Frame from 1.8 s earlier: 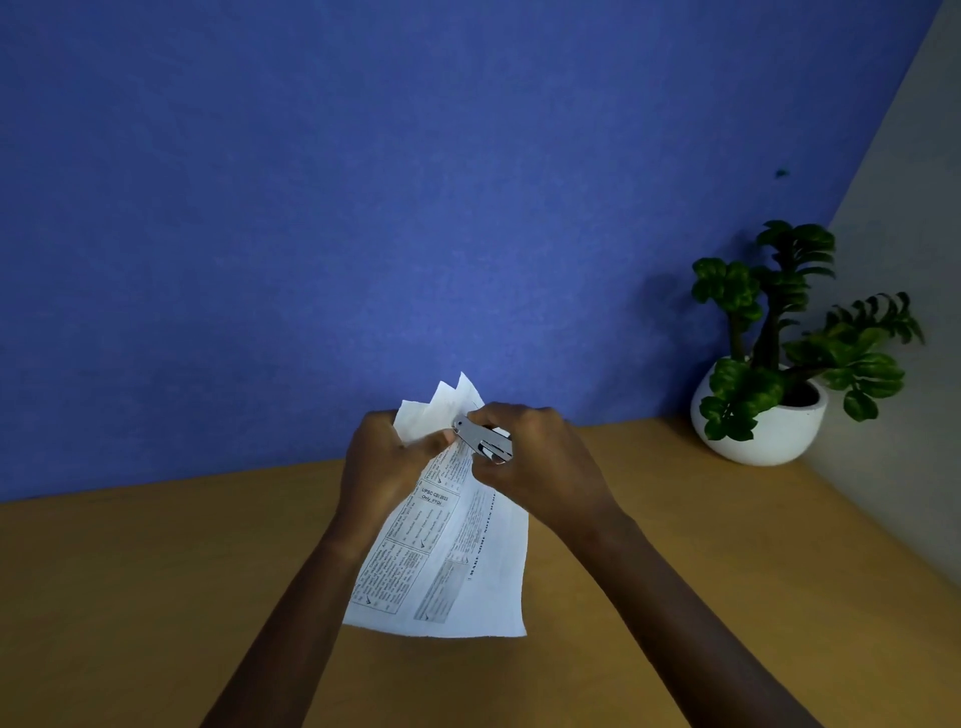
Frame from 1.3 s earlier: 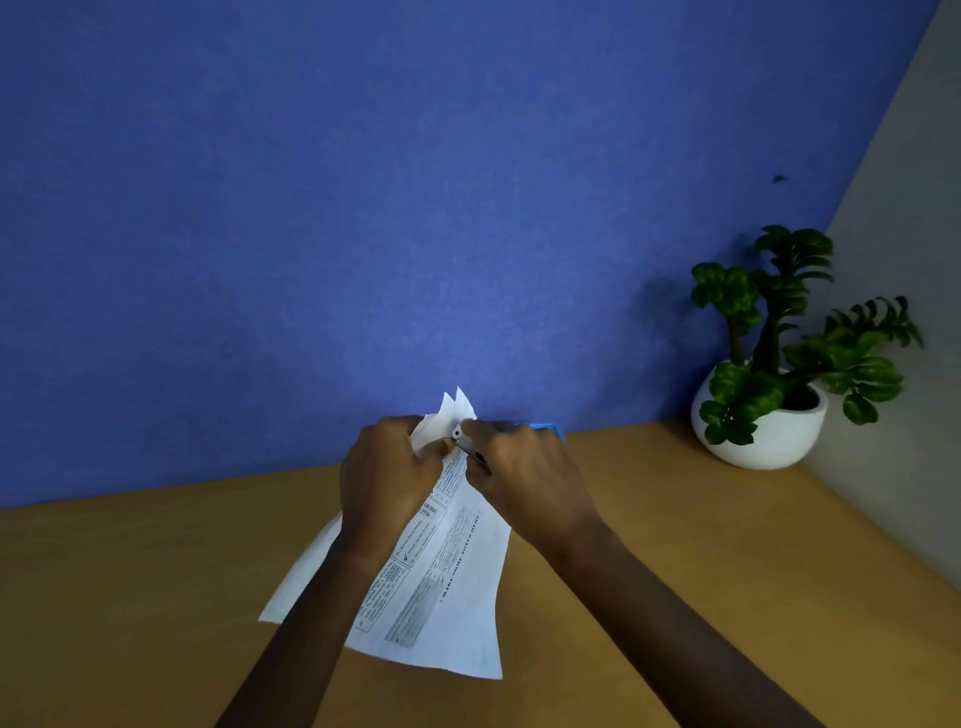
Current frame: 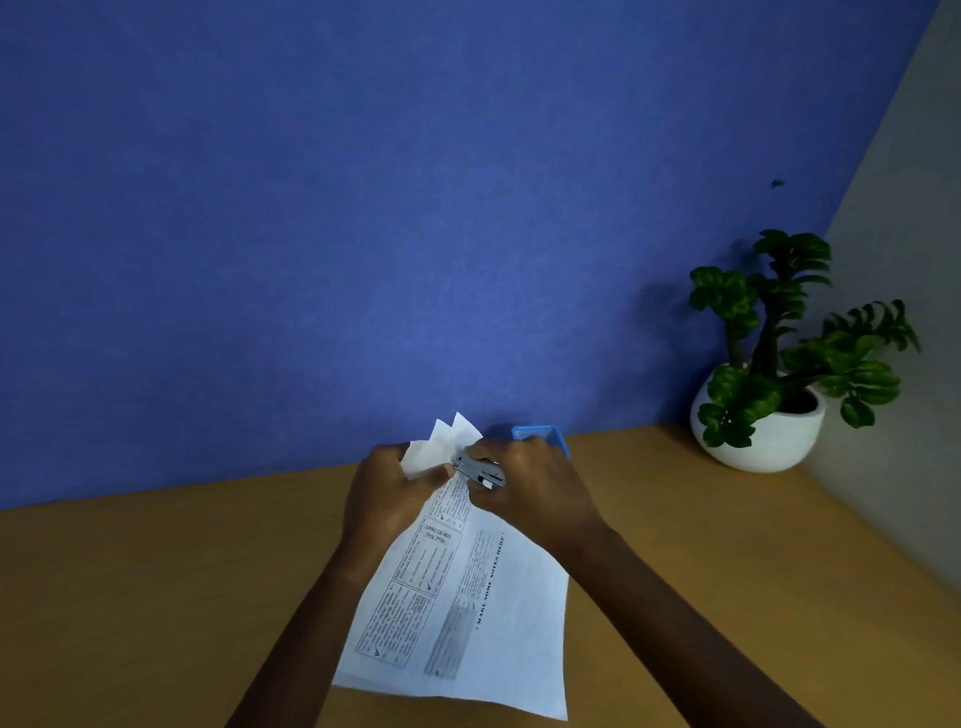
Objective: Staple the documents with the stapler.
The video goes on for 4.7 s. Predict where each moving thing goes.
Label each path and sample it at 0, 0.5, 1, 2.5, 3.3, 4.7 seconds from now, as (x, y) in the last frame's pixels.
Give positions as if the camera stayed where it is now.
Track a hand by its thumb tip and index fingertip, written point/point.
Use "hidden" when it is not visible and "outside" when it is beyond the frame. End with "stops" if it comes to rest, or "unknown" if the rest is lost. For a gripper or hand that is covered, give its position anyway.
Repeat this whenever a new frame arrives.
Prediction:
stack of printed paper sheets: (455, 578) (447, 584) (445, 583) (456, 518) (453, 510) (462, 526)
metal stapler with yellow tips: (486, 474) (467, 471) (459, 456) (506, 479) (508, 478) (513, 485)
left hand: (452, 459)/(430, 438) (454, 459)/(440, 453) (454, 447)/(432, 478) (454, 430)/(449, 428) (451, 431)/(457, 442) (451, 433)/(440, 427)
right hand: (460, 471)/(462, 440) (459, 462)/(455, 445) (481, 516)/(471, 481) (470, 441)/(456, 460) (463, 441)/(452, 460) (471, 448)/(461, 468)

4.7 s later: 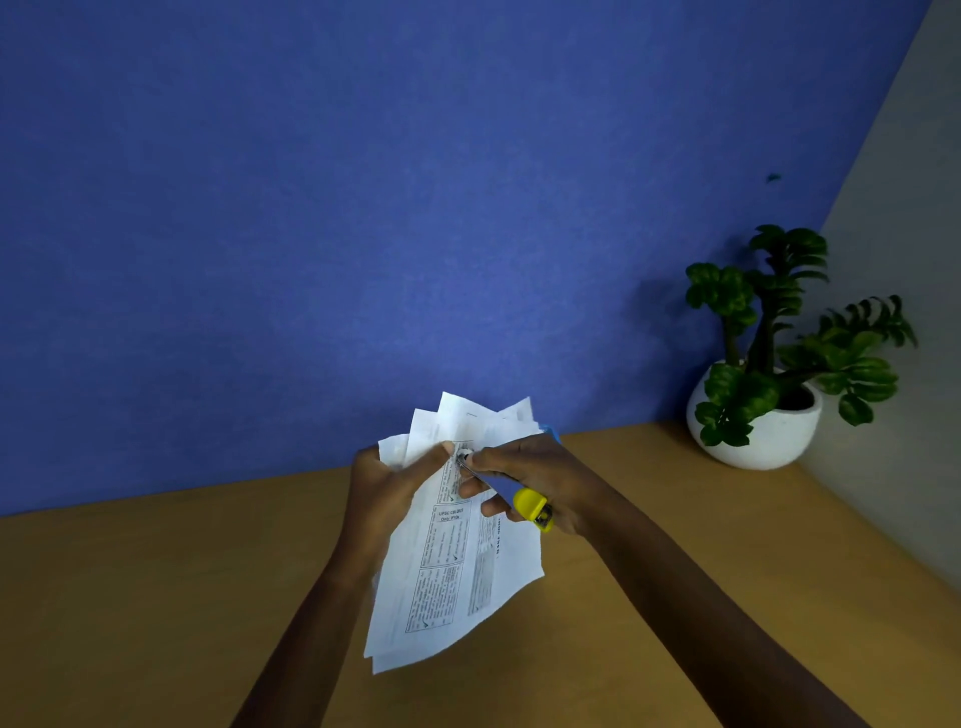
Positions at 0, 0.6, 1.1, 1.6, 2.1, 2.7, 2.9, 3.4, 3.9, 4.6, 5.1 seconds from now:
stack of printed paper sheets: (455, 533) (455, 531) (449, 515) (444, 497) (470, 529) (462, 547) (460, 551) (454, 549) (449, 543) (441, 530) (449, 530)
metal stapler with yellow tips: (508, 489) (504, 484) (502, 478) (497, 489) (496, 480) (476, 454) (468, 453) (457, 445) (457, 445) (448, 438) (466, 465)
left hand: (444, 438)/(432, 431) (439, 426)/(420, 414) (446, 426)/(428, 416) (452, 435)/(446, 431) (448, 424)/(429, 415) (454, 438)/(445, 445) (452, 440)/(447, 460) (440, 432)/(442, 460) (441, 433)/(441, 447) (438, 435)/(434, 443) (437, 425)/(434, 452)
right hand: (465, 453)/(455, 472) (462, 442)/(453, 467) (461, 437)/(449, 460) (452, 451)/(448, 461) (459, 448)/(488, 477) (451, 447)/(479, 455) (447, 450)/(461, 462) (443, 454)/(451, 443) (437, 446)/(452, 459) (431, 438)/(436, 439) (436, 426)/(460, 450)

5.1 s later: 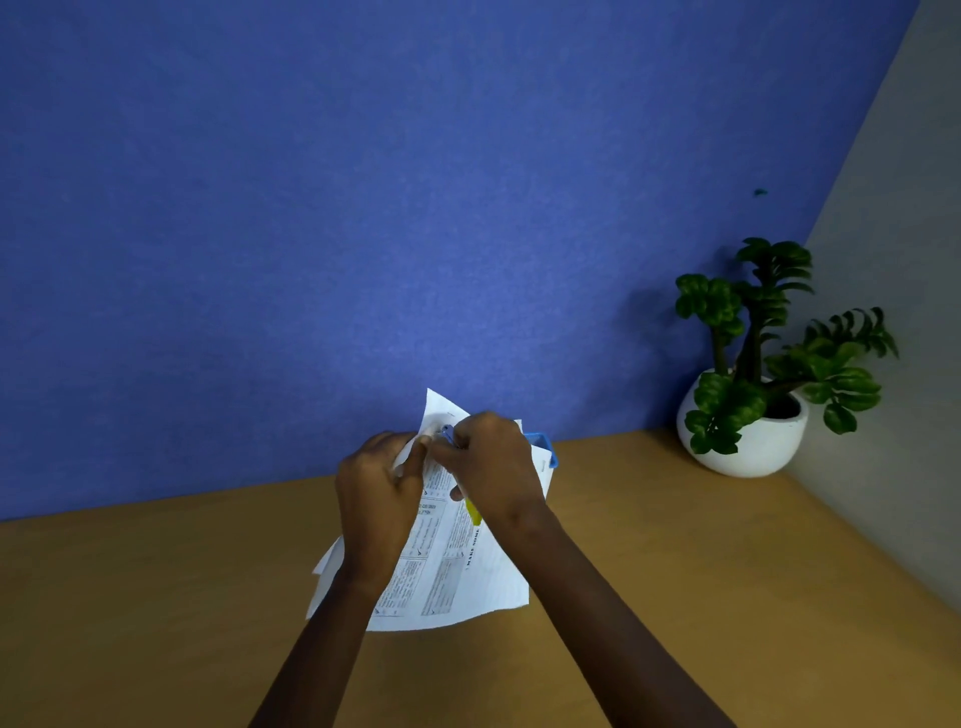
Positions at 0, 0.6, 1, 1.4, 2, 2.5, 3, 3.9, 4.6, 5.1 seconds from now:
stack of printed paper sheets: (443, 537) (462, 535) (470, 557) (472, 448) (420, 502) (454, 514) (377, 480) (369, 505) (382, 487) (418, 469)
metal stapler with yellow tips: (459, 473) (467, 466) (451, 484) (439, 517) (482, 520) (484, 495) (494, 474) (478, 498) (483, 507) (494, 504)
left hand: (431, 433)/(428, 460) (424, 421)/(415, 410) (411, 445)/(416, 441) (421, 457)/(437, 453) (400, 463)/(401, 470) (437, 474)/(434, 475) (438, 457)/(443, 486) (435, 475)/(415, 467) (441, 481)/(440, 494) (439, 468)/(424, 457)
right hand: (430, 433)/(454, 458) (420, 459)/(441, 435) (404, 499)/(429, 442) (423, 517)/(423, 443) (447, 493)/(461, 499) (444, 481)/(461, 489) (445, 457)/(470, 477) (438, 471)/(463, 486) (451, 478)/(459, 485) (461, 468)/(467, 488)

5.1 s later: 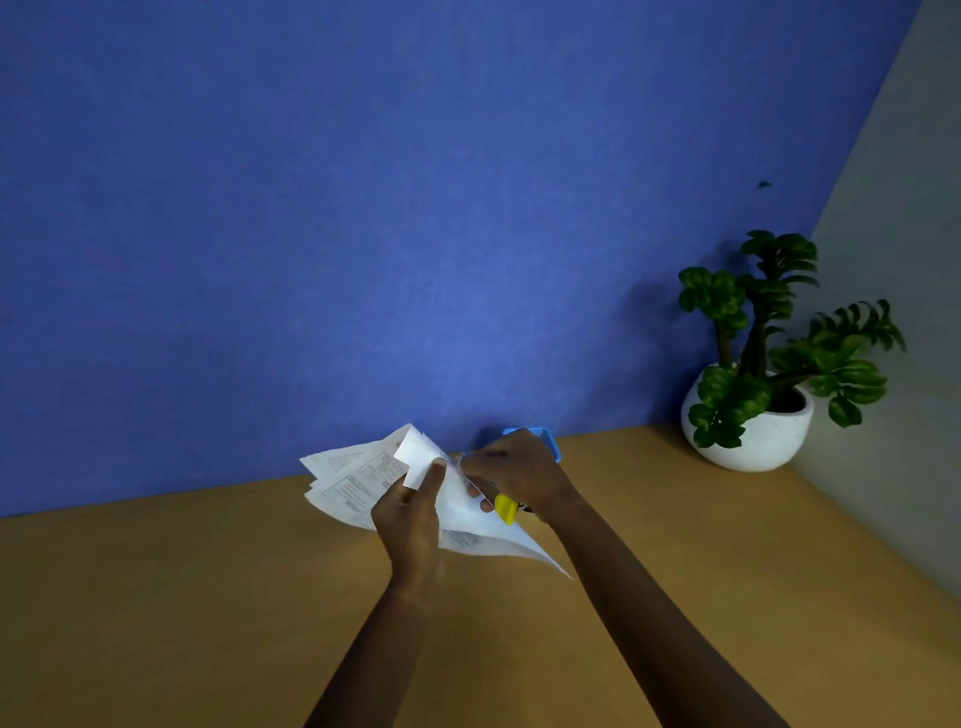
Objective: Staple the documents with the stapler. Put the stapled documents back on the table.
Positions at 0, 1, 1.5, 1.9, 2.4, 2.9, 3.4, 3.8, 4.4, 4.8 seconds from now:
stack of printed paper sheets: (420, 462) (407, 469) (410, 467) (403, 467) (405, 444) (446, 474) (446, 472) (447, 472) (468, 477) (464, 522)
metal stapler with yellow tips: (495, 497) (493, 492) (489, 498) (482, 498) (484, 514) (553, 583) (570, 580) (587, 601) stops
left hand: (442, 462)/(426, 451) (448, 467)/(444, 468) (446, 464)/(434, 465) (439, 460)/(436, 460) (432, 431)/(436, 449) (406, 420)/(402, 426) (404, 416)/(405, 413) (403, 411)/(403, 406) (383, 367)/(345, 350) (400, 397)/(398, 393)
right hand: (463, 461)/(470, 482) (448, 460)/(463, 471) (449, 468)/(456, 484) (449, 470)/(448, 485) (451, 492)/(450, 508) (537, 580)/(555, 566) (563, 575)/(580, 564) (521, 552)/(551, 486) (542, 415)/(542, 403) (522, 424)/(521, 415)

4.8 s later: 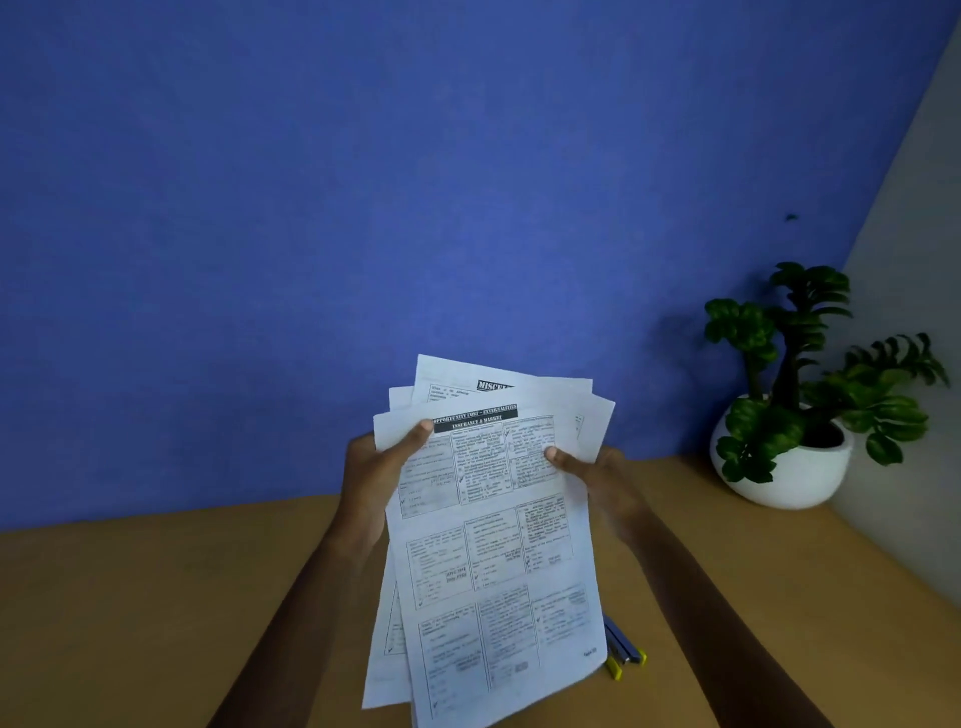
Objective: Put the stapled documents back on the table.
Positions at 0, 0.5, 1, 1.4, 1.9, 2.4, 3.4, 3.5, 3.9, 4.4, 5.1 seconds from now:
stack of printed paper sheets: (488, 548) (455, 549) (464, 558) (468, 554) (480, 554) (484, 562) (464, 553) (464, 552) (459, 564) (455, 560) (476, 522)
left hand: (428, 422)/(427, 418) (416, 440)/(417, 441) (434, 444)/(442, 448) (447, 450)/(455, 450) (414, 434)/(464, 445) (445, 463)/(467, 471) (454, 441)/(461, 435) (450, 439)/(460, 439) (447, 435)/(456, 435) (462, 438)/(468, 436) (468, 428)/(467, 462)
right hand: (546, 451)/(545, 442) (505, 437)/(498, 427) (454, 438)/(447, 450) (455, 443)/(453, 454) (465, 437)/(463, 450) (454, 445)/(465, 436) (458, 438)/(462, 421) (460, 437)/(465, 422) (466, 428)/(464, 435) (464, 433)/(470, 439) (479, 432)/(481, 437)

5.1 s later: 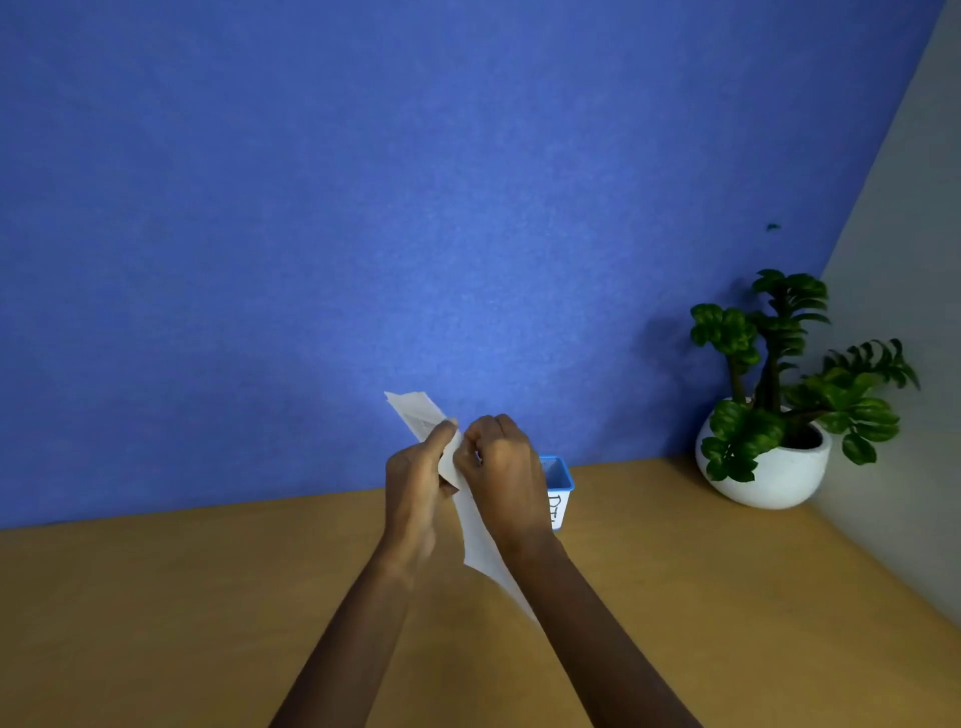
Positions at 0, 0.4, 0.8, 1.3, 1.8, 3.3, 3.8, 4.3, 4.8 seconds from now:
stack of printed paper sheets: (468, 518) (464, 518) (478, 532) (472, 534) (470, 518) (447, 563) (440, 588) stops
left hand: (461, 426)/(460, 459) (448, 437)/(457, 447) (447, 435)/(456, 447) (468, 438)/(462, 436) (466, 431)/(465, 437) (392, 482)/(383, 474) (403, 545)/(365, 521) (426, 618)/(381, 574) (423, 613)/(369, 589)
right hand: (471, 430)/(473, 435) (454, 432)/(459, 429) (453, 435)/(461, 442) (469, 422)/(474, 426) (478, 428)/(471, 448) (476, 588)/(478, 585) (481, 617)/(482, 635) (564, 484)/(563, 495) (557, 467)/(555, 476)

